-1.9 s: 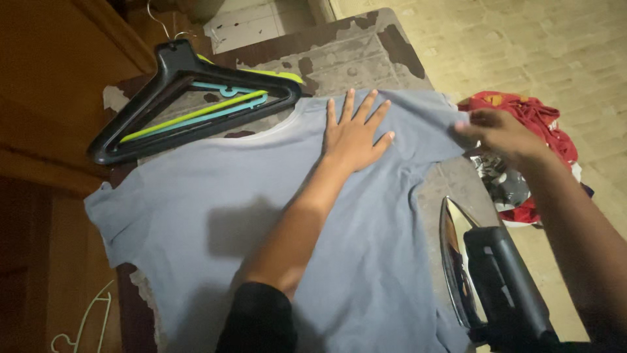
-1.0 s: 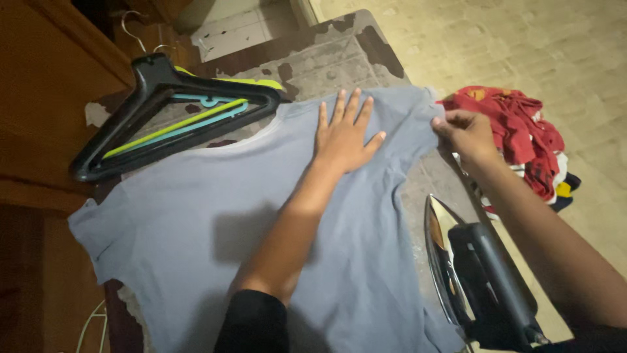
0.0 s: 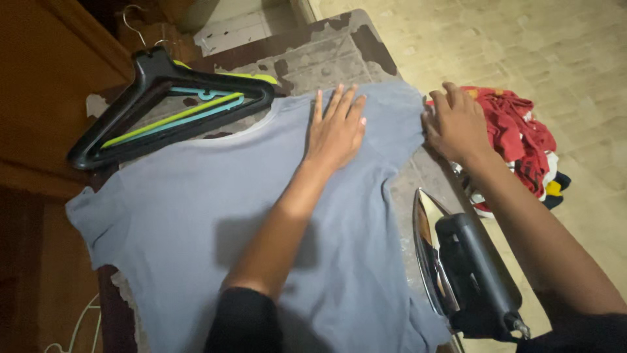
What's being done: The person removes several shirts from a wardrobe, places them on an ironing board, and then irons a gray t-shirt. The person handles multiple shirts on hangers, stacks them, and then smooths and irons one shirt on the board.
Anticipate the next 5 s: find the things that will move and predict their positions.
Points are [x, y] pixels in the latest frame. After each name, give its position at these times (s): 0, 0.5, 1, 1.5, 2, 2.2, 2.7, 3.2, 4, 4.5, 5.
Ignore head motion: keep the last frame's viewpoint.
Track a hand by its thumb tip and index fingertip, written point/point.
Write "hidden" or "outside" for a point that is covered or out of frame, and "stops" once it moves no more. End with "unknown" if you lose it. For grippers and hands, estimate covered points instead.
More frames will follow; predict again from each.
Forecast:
gray-blue t-shirt: [269, 237] [276, 228] [279, 238] [288, 232] [290, 225] [288, 227] [300, 228] [309, 219] [276, 231] [279, 237] [274, 238]
left hand: [365, 125]/[363, 99] [286, 228]/[276, 192] [184, 350]/[144, 351] outside [92, 246]/[78, 229] [88, 231]/[80, 211] [98, 234]/[122, 233] [84, 226]/[72, 232] [179, 175]/[149, 153] [254, 163]/[220, 135] [325, 143]/[317, 112]
right hand: [421, 118]/[429, 91] [508, 286]/[513, 266] [391, 314]/[406, 267] [428, 320]/[434, 300] [279, 250]/[261, 214] [180, 254]/[156, 221] [136, 231]/[125, 189] [195, 162]/[194, 157] [353, 71]/[368, 54] [389, 64]/[396, 49] [403, 132]/[402, 98]

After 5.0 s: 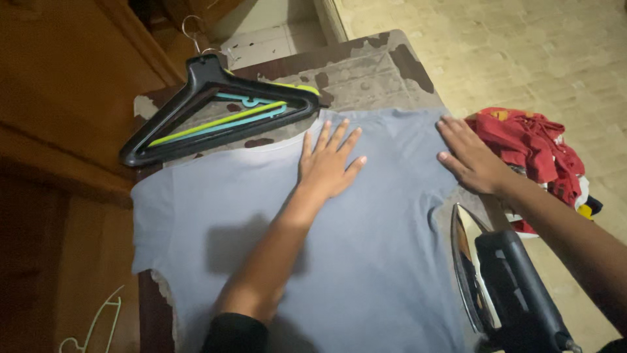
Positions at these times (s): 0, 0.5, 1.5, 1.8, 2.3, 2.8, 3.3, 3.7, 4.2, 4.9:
black and chrome clothes iron: [500, 282] [500, 282] [545, 306] [614, 327] [437, 189] [426, 162] [426, 161] [419, 159] [418, 162] [425, 170]
left hand: [363, 161]/[357, 130] [364, 161]/[355, 126] [363, 164]/[355, 133] [364, 163]/[356, 133] [371, 154]/[371, 125] [375, 153]/[372, 124] [377, 154]/[372, 122] stops
right hand: [442, 155]/[442, 122] [442, 159]/[438, 125] [544, 326]/[550, 262] outside/[603, 276] [449, 230]/[447, 204] [437, 211]/[433, 190] [439, 207]/[435, 186] [436, 205]/[432, 183] [440, 207]/[435, 186] [446, 211]/[441, 191]

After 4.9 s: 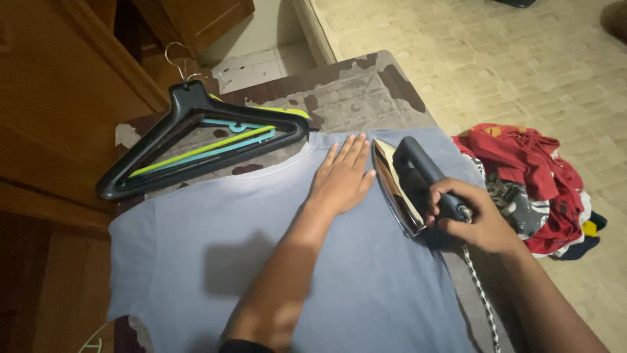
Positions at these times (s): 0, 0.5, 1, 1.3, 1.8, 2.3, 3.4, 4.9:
black and chrome clothes iron: [411, 188] [416, 184] [419, 186] [416, 178] [415, 177] [418, 177] [431, 187] [426, 189]
left hand: [372, 172]/[365, 141] [374, 174]/[366, 139] [376, 174]/[370, 140] [376, 174]/[373, 140] [375, 175]/[374, 145] [378, 178]/[376, 145] [382, 180]/[382, 147] [381, 180]/[382, 149]
right hand: [441, 223]/[434, 203] [443, 221]/[437, 199] [445, 222]/[440, 201] [444, 213]/[437, 191] [443, 214]/[437, 193] [448, 214]/[440, 192] [451, 219]/[447, 182] [453, 224]/[450, 199]

